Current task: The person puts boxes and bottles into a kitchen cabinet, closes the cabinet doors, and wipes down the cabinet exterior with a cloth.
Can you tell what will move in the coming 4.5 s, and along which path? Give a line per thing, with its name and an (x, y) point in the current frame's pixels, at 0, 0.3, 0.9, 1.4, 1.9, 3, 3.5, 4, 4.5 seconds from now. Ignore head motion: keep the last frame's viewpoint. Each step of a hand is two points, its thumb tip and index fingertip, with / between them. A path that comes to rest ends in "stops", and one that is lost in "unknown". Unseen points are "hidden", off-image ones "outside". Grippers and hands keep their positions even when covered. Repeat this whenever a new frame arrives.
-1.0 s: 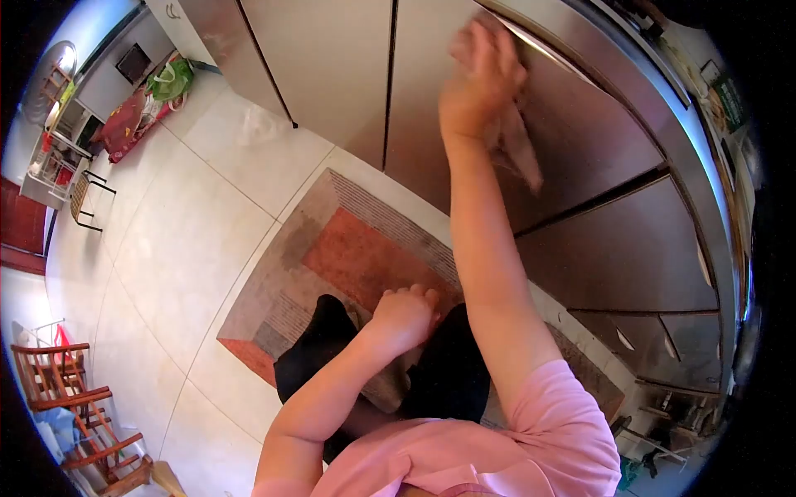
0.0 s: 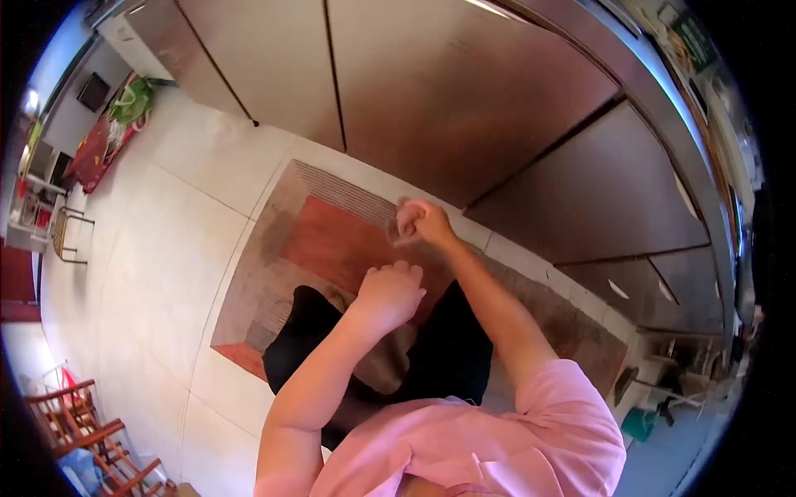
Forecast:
pinkish-brown cleaning cloth: (405, 224) (429, 260) (504, 250) (546, 230) (481, 211) (491, 238) (385, 205) (399, 231) (499, 349)
left hand: (419, 294)/(412, 278) (425, 292)/(421, 276) (431, 290)/(425, 267) (436, 291)/(431, 268) (431, 294)/(428, 274) (424, 304)/(421, 279) (433, 299)/(430, 282) (453, 284)/(456, 275) (420, 342)/(423, 336)
right hand: (413, 222)/(404, 209) (433, 257)/(429, 239) (526, 245)/(529, 237) (554, 227)/(557, 228) (506, 212)/(502, 208) (508, 233)/(502, 228) (403, 205)/(391, 205) (419, 231)/(409, 228) (526, 368)/(522, 364)

